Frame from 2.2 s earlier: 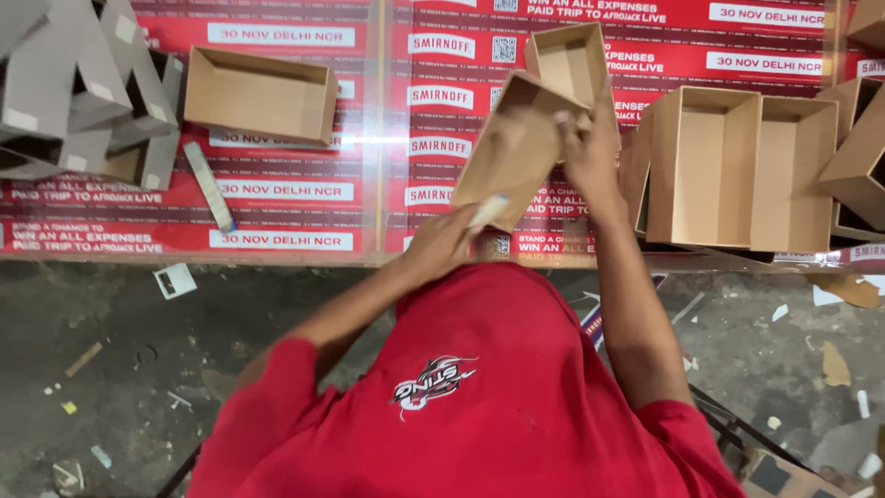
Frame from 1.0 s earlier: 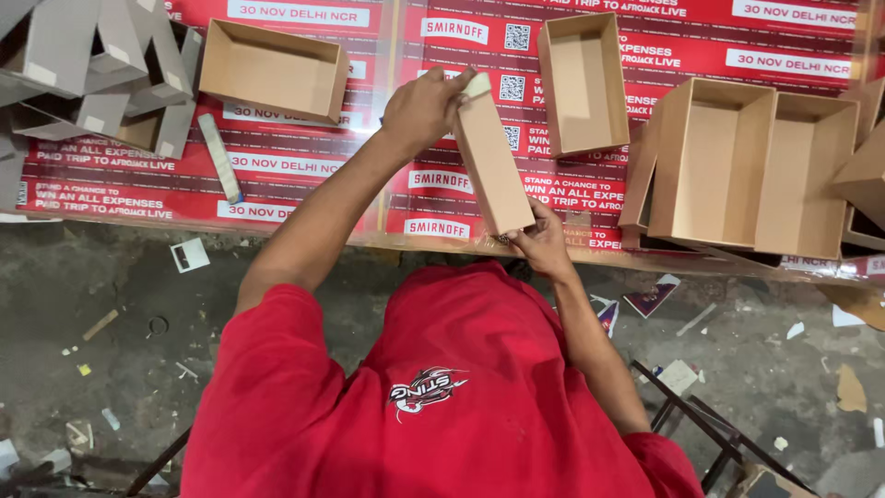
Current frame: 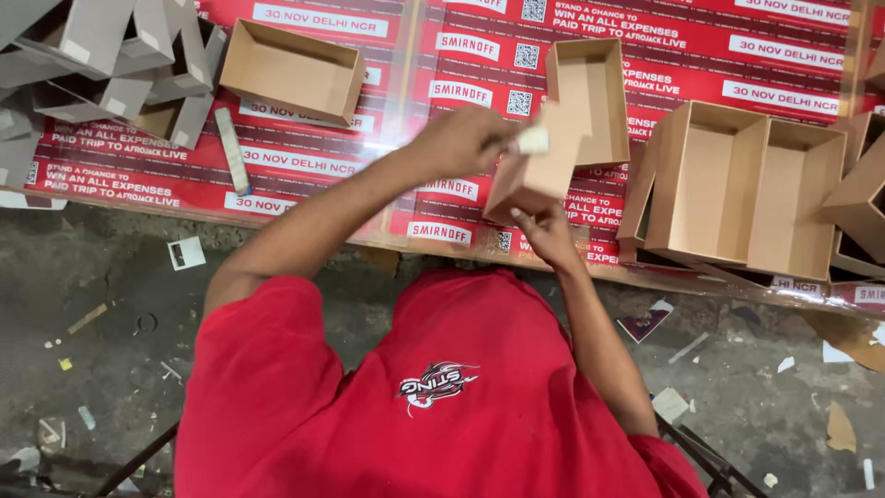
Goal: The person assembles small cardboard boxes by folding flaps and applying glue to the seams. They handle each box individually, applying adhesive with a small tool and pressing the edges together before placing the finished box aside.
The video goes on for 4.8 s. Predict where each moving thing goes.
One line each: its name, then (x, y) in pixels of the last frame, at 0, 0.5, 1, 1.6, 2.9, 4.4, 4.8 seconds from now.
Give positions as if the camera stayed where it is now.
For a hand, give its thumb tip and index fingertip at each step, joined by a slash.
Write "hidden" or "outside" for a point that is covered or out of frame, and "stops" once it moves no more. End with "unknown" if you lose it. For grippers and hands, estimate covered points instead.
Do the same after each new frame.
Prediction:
open brown cardboard box: (536, 163) (529, 183) (541, 164) (550, 186) (622, 163) (863, 190) (863, 190)
open brown cardboard box: (590, 100) (590, 100) (590, 100) (590, 100) hidden (648, 113) (625, 125)
flat cream tool with blue end: (512, 142) (486, 111) (523, 200) (541, 157) (499, 93) (510, 95) (517, 81)
left hand: (502, 151)/(525, 138) (501, 119)/(515, 101) (520, 203)/(546, 186) (525, 161)/(555, 143) (491, 99)/(501, 84) (566, 177)/(560, 175) (509, 106)/(507, 86)
right hand: (516, 217)/(523, 198) (522, 217)/(526, 197) (514, 222)/(518, 210) (518, 225)/(535, 201) (597, 287)/(616, 256) (559, 212)/(595, 165) (582, 179)/(583, 170)

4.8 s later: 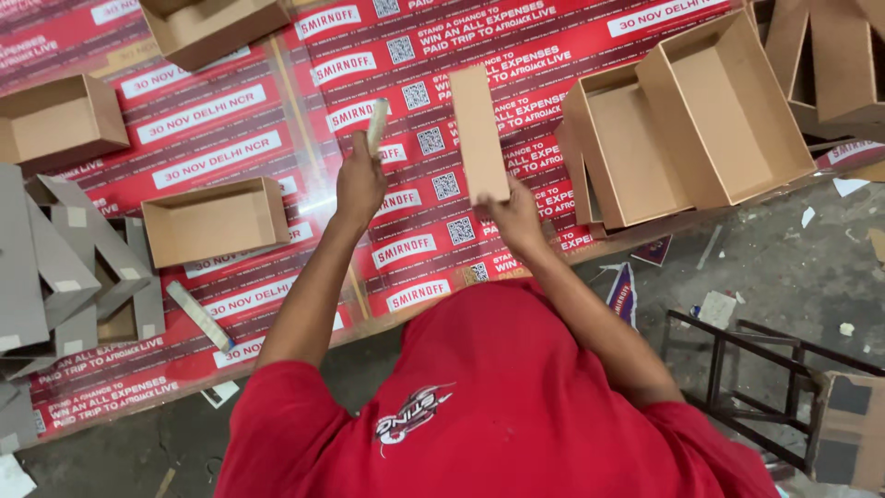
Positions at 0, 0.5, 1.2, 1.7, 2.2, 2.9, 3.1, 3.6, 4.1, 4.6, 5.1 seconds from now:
open brown cardboard box: (478, 136) (472, 156) (482, 166) (464, 159) (467, 162) (465, 163) (473, 152) (469, 178) (434, 173) (444, 171) (619, 143)
flat cream tool with blue end: (373, 136) (452, 150) (468, 204) (438, 118) (452, 184) (457, 198) (460, 167) (430, 143) (414, 189) (447, 240) (418, 185)
left hand: (382, 158)/(372, 140) (456, 156)/(445, 140) (475, 209)/(465, 193) (439, 117)/(431, 110) (452, 189)/(454, 181) (454, 201)/(447, 186) (455, 180)/(446, 169) (429, 148)/(430, 129) (419, 188)/(424, 167) (437, 251)/(448, 233) (444, 189)/(428, 155)
right hand: (479, 192)/(477, 181) (480, 213)/(481, 186) (484, 208)/(489, 184) (472, 219)/(471, 200) (475, 219)/(477, 205) (472, 201)/(471, 173) (476, 194)/(475, 170) (487, 220)/(479, 182) (484, 204)/(479, 185) (486, 203)/(487, 172) (616, 229)/(597, 216)

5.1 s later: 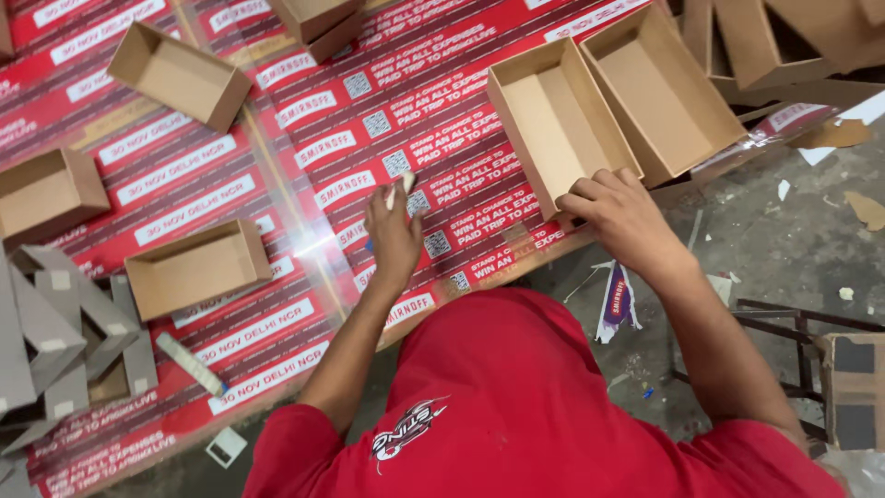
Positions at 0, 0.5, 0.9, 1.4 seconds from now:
open brown cardboard box: (564, 127) (576, 132) (595, 137) (595, 137)
left hand: (422, 204)/(402, 174) (543, 99)/(487, 56) (484, 110)/(445, 90) (422, 69)/(470, 68)
right hand: (587, 214)/(567, 205) (611, 182)/(647, 123) (627, 167)/(629, 141) (706, 188)/(703, 174)

